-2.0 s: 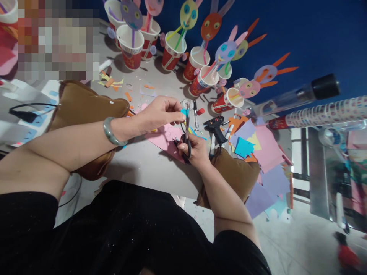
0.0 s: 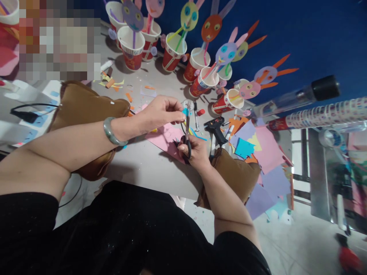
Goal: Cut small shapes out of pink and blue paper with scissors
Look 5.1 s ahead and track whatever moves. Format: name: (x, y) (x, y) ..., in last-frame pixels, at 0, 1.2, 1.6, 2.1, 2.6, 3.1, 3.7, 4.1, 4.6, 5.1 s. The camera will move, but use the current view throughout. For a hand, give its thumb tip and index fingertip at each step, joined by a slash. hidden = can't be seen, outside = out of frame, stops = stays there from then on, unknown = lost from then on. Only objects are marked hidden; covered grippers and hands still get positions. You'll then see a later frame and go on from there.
left hand: (183, 119)/(179, 117) (183, 115)/(179, 113) (184, 111)/(180, 114) (183, 117)/(179, 116) (182, 116)/(179, 115) (182, 114)/(178, 114) (185, 113)/(179, 114) (184, 116)/(179, 116) (183, 116)/(177, 116) (184, 113)/(177, 115)

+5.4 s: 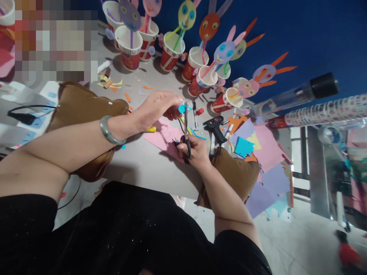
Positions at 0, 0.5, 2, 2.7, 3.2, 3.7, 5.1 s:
left hand: (183, 100)/(179, 113) (183, 115)/(177, 115) (180, 113)/(176, 113) (183, 112)/(177, 114) (182, 116)/(178, 116) (181, 119)/(177, 120) (180, 119)/(177, 118)

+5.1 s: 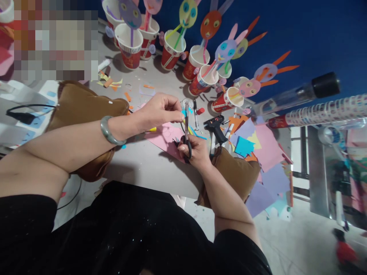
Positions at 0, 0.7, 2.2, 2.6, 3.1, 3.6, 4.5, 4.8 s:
black-handled scissors: (187, 134) (187, 133) (187, 133) (187, 133) (187, 133) (187, 133) (196, 130) (195, 131)
round blue paper piece: (185, 113) (184, 113) (184, 110) (183, 109) (184, 108) (183, 107) (183, 119) (183, 123)
left hand: (181, 118)/(178, 117) (180, 117)/(178, 115) (180, 111)/(178, 110) (184, 101)/(179, 112) (181, 113)/(179, 112) (180, 110)/(178, 110) (180, 117)/(179, 123) (180, 122)/(179, 127)
right hand: (176, 145)/(185, 149) (176, 145)/(185, 150) (177, 143)/(186, 150) (177, 143)/(186, 149) (177, 143)/(186, 150) (177, 144)/(185, 150) (182, 134)/(186, 143) (183, 135)/(185, 142)

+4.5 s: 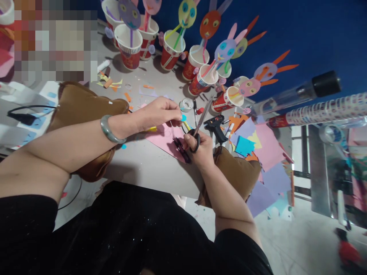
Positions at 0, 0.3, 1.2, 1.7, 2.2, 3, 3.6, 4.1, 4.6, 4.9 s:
black-handled scissors: (197, 130) (195, 131) (191, 132) (190, 133) (190, 132) (187, 133) (186, 136) (210, 130) (203, 128) (205, 129)
round blue paper piece: (183, 118) (183, 122) (149, 135) (131, 142) (133, 139) (133, 139) hidden hidden hidden hidden
small blue paper piece: hidden hidden hidden hidden hidden hidden (149, 138) (191, 131) (188, 130) (187, 131)
left hand: (180, 117)/(179, 123) (180, 122)/(179, 127) (131, 147)/(145, 145) (123, 142)/(125, 144) (121, 137)/(130, 140) (130, 137)/(132, 137) (143, 138)/(146, 138) (185, 131)/(187, 131) (185, 130)/(188, 126) (188, 125)/(190, 123)
right hand: (182, 133)/(186, 142) (183, 135)/(185, 142) (177, 136)/(181, 144) (176, 135)/(180, 143) (176, 135)/(179, 145) (172, 136)/(178, 145) (170, 141)/(177, 146) (189, 133)/(190, 135) stops

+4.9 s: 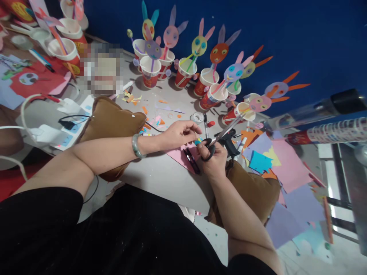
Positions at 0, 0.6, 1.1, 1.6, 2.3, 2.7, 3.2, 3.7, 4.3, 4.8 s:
black-handled scissors: (214, 141) (218, 141) (218, 142) (205, 146) (199, 143) stops
small blue paper piece: (197, 142) (201, 142) (202, 143) (202, 135) (202, 131) (202, 131) (201, 130) (200, 127) stops
left hand: (198, 137)/(200, 135) (199, 142)/(198, 144) (202, 146)/(199, 144) (201, 135)/(197, 135) (200, 130)/(195, 132) (201, 131)/(195, 134) (199, 130)/(196, 133) (199, 128)/(195, 130) stops
right hand: (196, 143)/(200, 148) (198, 143)/(200, 149) (200, 144)/(201, 149) (197, 152)/(193, 148) (190, 155)/(187, 152) (190, 154)/(187, 152) (191, 153)/(188, 153) (192, 156)/(187, 154) (191, 156)/(188, 155) (189, 155)/(189, 155)

